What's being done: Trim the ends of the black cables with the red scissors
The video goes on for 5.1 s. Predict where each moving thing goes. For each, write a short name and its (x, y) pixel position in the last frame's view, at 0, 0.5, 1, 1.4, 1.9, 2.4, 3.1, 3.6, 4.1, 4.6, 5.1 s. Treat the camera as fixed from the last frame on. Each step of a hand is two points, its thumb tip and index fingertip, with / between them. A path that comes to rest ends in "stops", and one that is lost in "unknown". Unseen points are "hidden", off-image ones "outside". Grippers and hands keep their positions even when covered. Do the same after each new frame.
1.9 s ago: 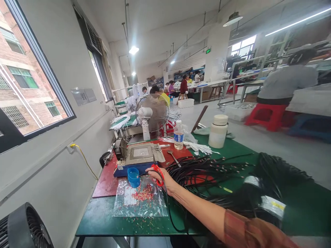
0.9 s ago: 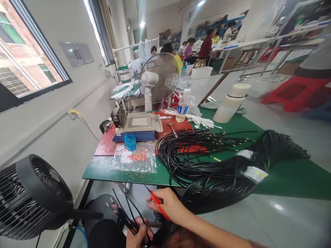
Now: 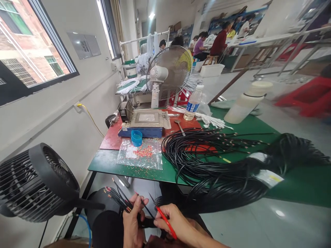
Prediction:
red scissors: (163, 217) (162, 208) (162, 203) (157, 190) (156, 171) (150, 178) (156, 187) (157, 188) (160, 191) (159, 188) (159, 187)
bundle of black cables: (126, 205) (128, 203) (131, 199) (129, 187) (128, 175) (127, 187) (131, 191) stops
single black cable: (150, 214) (157, 237) (157, 236) (153, 225) (151, 211) (152, 222) (155, 225) stops
left hand: (139, 197)/(137, 193) (141, 197)/(143, 197) (146, 194)/(146, 200) (142, 182)/(143, 188) (141, 173)/(140, 170) (142, 185)/(145, 188) (145, 192)/(148, 197) (145, 191)/(149, 200) (149, 197)/(150, 203) (146, 192)/(150, 197) (145, 191)/(148, 196)
right hand: (155, 222)/(159, 226) (153, 214)/(161, 212) (153, 207)/(167, 209) (150, 190)/(164, 196) (148, 171)/(156, 178) (140, 176)/(146, 187) (145, 185)/(150, 195) (145, 184)/(154, 197) (147, 189)/(156, 199) (147, 181)/(154, 197) (148, 183)/(153, 197)

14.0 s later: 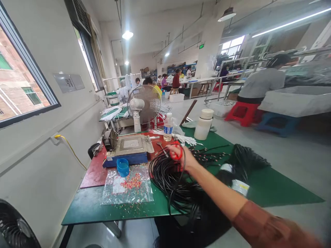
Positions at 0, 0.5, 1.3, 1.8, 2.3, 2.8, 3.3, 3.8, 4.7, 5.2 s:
red scissors: (175, 152) outside outside (148, 238) outside outside (149, 239) outside outside outside
right hand: (167, 146)/(170, 153) outside outside (138, 247)/(144, 246) outside outside (136, 239)/outside outside (137, 244)/outside outside

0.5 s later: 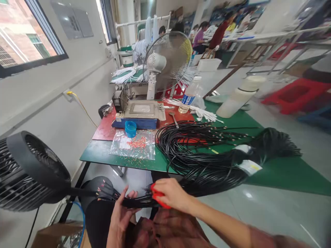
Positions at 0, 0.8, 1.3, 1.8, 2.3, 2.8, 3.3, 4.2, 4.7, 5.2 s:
red scissors: (158, 196) (143, 190) (146, 180) (150, 193) (152, 192) (147, 180) (146, 186) (146, 187) (148, 188) (147, 190)
bundle of black cables: (136, 202) (121, 195) (113, 196) (116, 191) (120, 187) (117, 192) (118, 192) (121, 191) stops
left hand: (127, 191)/(128, 186) (132, 191)/(133, 186) (130, 190)/(132, 190) (132, 185)/(135, 191) (135, 184)/(136, 190) (134, 190)/(135, 189) (134, 189)/(136, 196) stops
right hand: (156, 191)/(159, 195) (136, 192)/(141, 196) (137, 183)/(141, 183) (141, 200)/(153, 198) (144, 194)/(157, 198) (136, 178)/(141, 188) (135, 185)/(139, 195) (136, 181)/(140, 194) (137, 185)/(140, 196) (136, 189)/(139, 199)

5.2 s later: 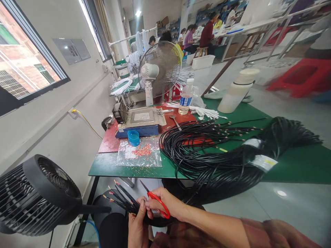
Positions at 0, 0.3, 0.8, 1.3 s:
red scissors: (157, 202) (159, 199) (159, 195) (155, 196)
right hand: (145, 202)/(150, 212) (147, 193)/(154, 210) (147, 193)/(156, 203) (144, 194)/(155, 200)

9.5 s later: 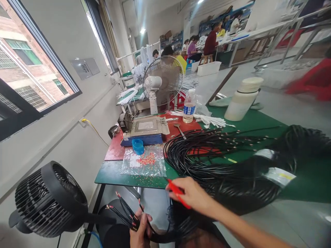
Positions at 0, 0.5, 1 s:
red scissors: (177, 192) (156, 202) (167, 215)
bundle of black cables: (132, 220) (136, 218) (132, 213)
left hand: (145, 213)/(144, 208) (150, 213)/(153, 216) (146, 208)/(145, 204)
right hand: (166, 199)/(165, 199) (149, 206)/(151, 209) (161, 222)/(169, 220)

